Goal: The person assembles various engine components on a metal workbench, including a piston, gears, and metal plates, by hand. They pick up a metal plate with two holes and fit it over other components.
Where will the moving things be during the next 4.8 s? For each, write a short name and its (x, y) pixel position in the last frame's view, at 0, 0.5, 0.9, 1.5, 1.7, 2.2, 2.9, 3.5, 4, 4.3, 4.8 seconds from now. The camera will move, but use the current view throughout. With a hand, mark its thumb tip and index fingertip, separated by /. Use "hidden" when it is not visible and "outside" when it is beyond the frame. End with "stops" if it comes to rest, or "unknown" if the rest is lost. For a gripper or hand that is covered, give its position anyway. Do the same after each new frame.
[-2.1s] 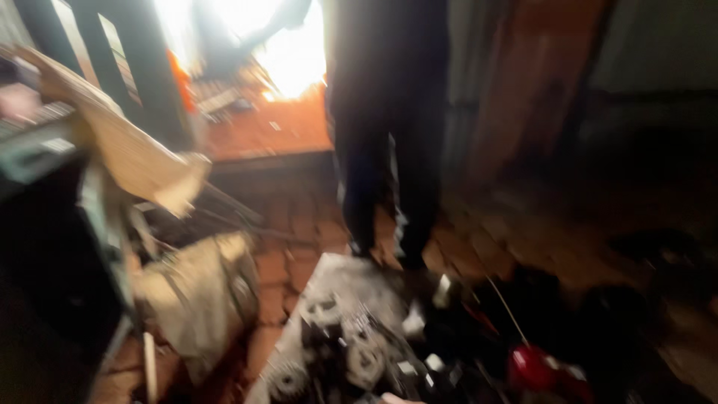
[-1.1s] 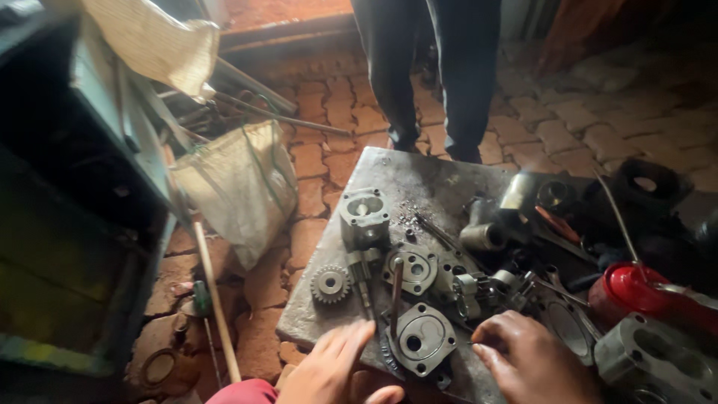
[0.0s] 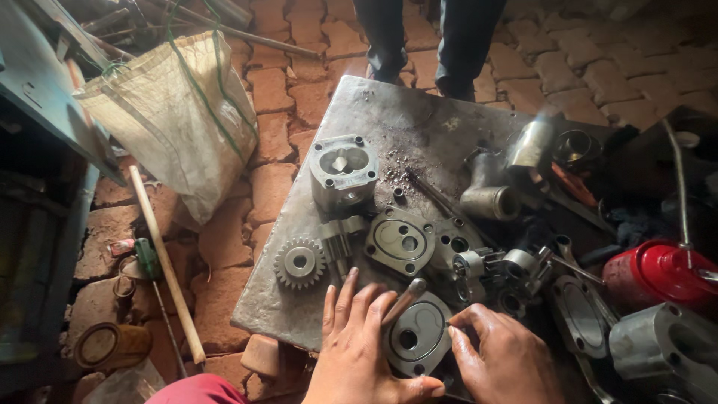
left hand: (439, 389)/(388, 288) (436, 384)/(390, 293) (435, 384)/(391, 293) (437, 383)/(392, 292) (437, 386)/(395, 293) (432, 386)/(399, 292) (422, 388)/(399, 293) stops
right hand: (447, 331)/(457, 318) (444, 329)/(454, 316) (447, 327)/(454, 313) (464, 332)/(454, 317) (461, 328)/(454, 319) (465, 337)/(455, 325) (457, 353)/(459, 345) (460, 351)/(458, 341) (459, 348)/(457, 339) (460, 349)/(456, 340) (496, 337)/(489, 321)

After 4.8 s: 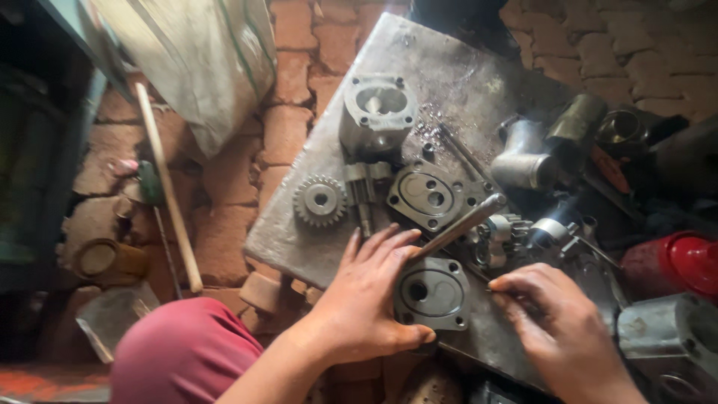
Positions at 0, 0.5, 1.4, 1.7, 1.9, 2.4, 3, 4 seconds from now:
grey metal pump cover plate with seal groove: (431, 294) (441, 286) (445, 292) (434, 290) (434, 290) (432, 289) stops
left hand: (427, 340)/(415, 245) (422, 317)/(418, 285) (428, 329)/(419, 307) (428, 342)/(400, 251) (431, 343)/(394, 239) (430, 332)/(403, 235) (425, 328)/(393, 226) (425, 327)/(405, 242)
right hand: (507, 306)/(503, 288) (483, 300)/(486, 286) (470, 310)/(468, 294) (461, 317)/(456, 303) (449, 315)/(446, 303) (444, 326)/(438, 311) (443, 321)/(437, 307) (439, 310)/(439, 300)

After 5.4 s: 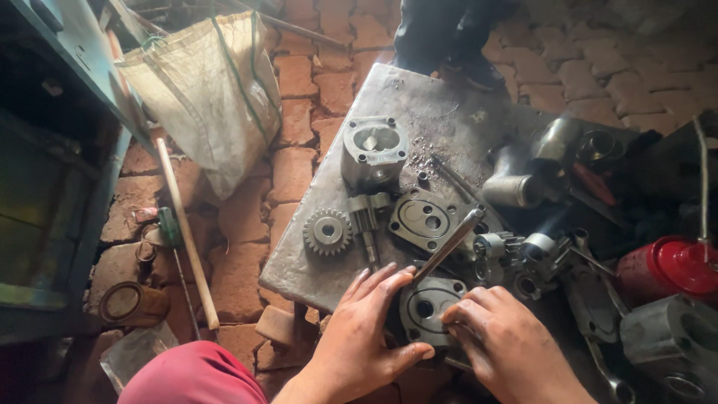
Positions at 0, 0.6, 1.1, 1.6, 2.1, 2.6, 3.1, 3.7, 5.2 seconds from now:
left hand: (429, 353)/(408, 273) (429, 350)/(408, 270) (428, 349)/(409, 269) (429, 347)/(410, 268) (430, 347)/(411, 267) (429, 346)/(407, 291) (429, 348)/(410, 285) (431, 347)/(407, 284) (434, 344)/(417, 266)
right hand: (456, 336)/(445, 316) (469, 340)/(458, 326) (455, 344)/(447, 329) (459, 339)/(456, 318) (483, 312)/(473, 295) (459, 301)/(459, 290) (460, 296)/(458, 285) (458, 290)/(456, 285) (460, 307)/(457, 298)

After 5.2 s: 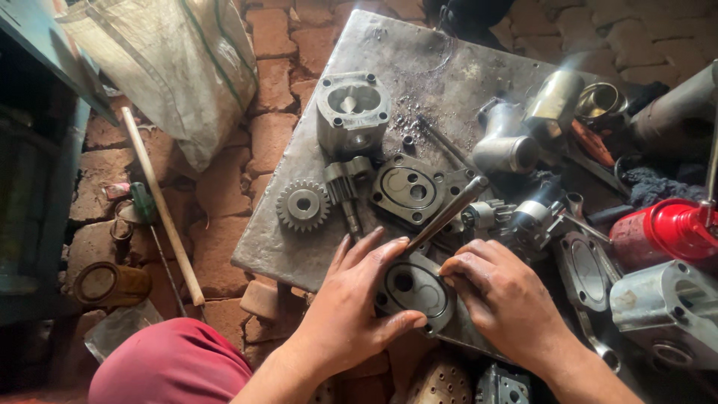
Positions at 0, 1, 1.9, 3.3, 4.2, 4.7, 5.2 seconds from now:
grey metal pump cover plate with seal groove: (415, 293) (409, 302) (410, 305) stops
left hand: (422, 322)/(405, 241) (429, 348)/(397, 243) (429, 349)/(423, 277) (426, 351)/(425, 285) stops
right hand: (451, 282)/(448, 273) (449, 304)/(441, 291) (447, 305)/(439, 290) (447, 304)/(440, 294) (440, 313)/(434, 299) (451, 307)/(443, 294) (449, 304)/(443, 293)

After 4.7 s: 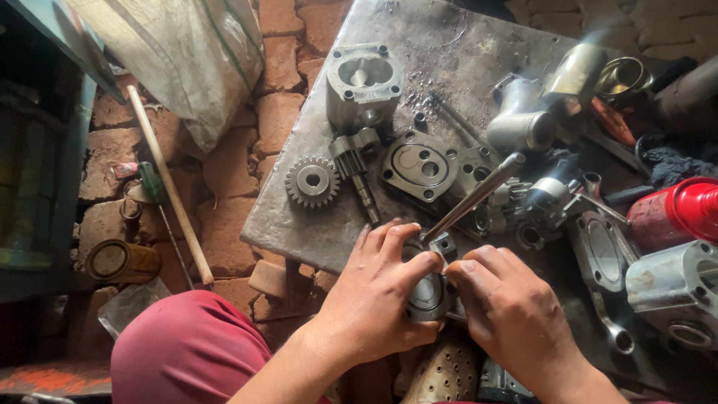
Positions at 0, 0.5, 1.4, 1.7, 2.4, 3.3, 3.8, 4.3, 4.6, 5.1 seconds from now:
grey metal pump cover plate with seal groove: (422, 287) (422, 288) (429, 296) (429, 292) (427, 300) (427, 290) (428, 291) (430, 290) (432, 285) (440, 290)
left hand: (431, 329)/(438, 263) (434, 329)/(439, 263) (441, 333)/(443, 257) (440, 333)/(440, 259) (439, 332)/(440, 260) (439, 327)/(436, 259) (439, 330)/(437, 260) (440, 329)/(441, 257) (443, 328)/(444, 254) (444, 327)/(449, 251)
right hand: (462, 286)/(453, 272) (460, 284)/(454, 272) (453, 292)/(449, 280) (462, 288)/(454, 273) (450, 291)/(442, 281) (455, 281)/(448, 265) (455, 279)/(451, 269) (459, 279)/(454, 267) (489, 268)/(487, 255) (468, 288)/(469, 278)

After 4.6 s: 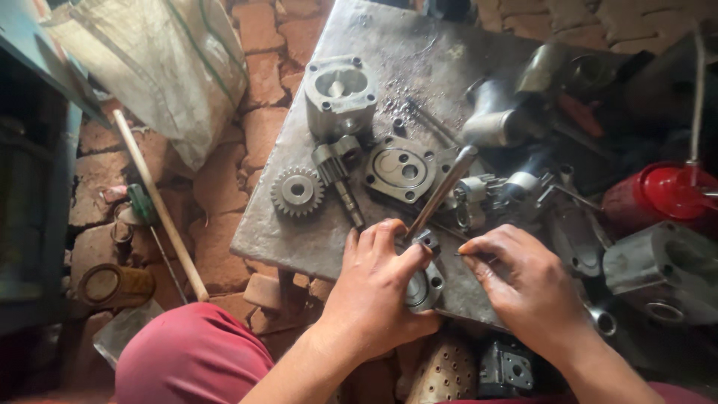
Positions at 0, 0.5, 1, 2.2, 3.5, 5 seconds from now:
left hand: (432, 326)/(428, 254) (434, 325)/(433, 250) (436, 325)/(432, 258) (435, 317)/(419, 243) (432, 315)/(421, 244) (434, 308)/(431, 251)
right hand: (472, 264)/(470, 251) (450, 285)/(451, 276) (491, 291)/(490, 271) (449, 272)/(438, 257) (446, 275)/(436, 266) (454, 279)/(446, 261)

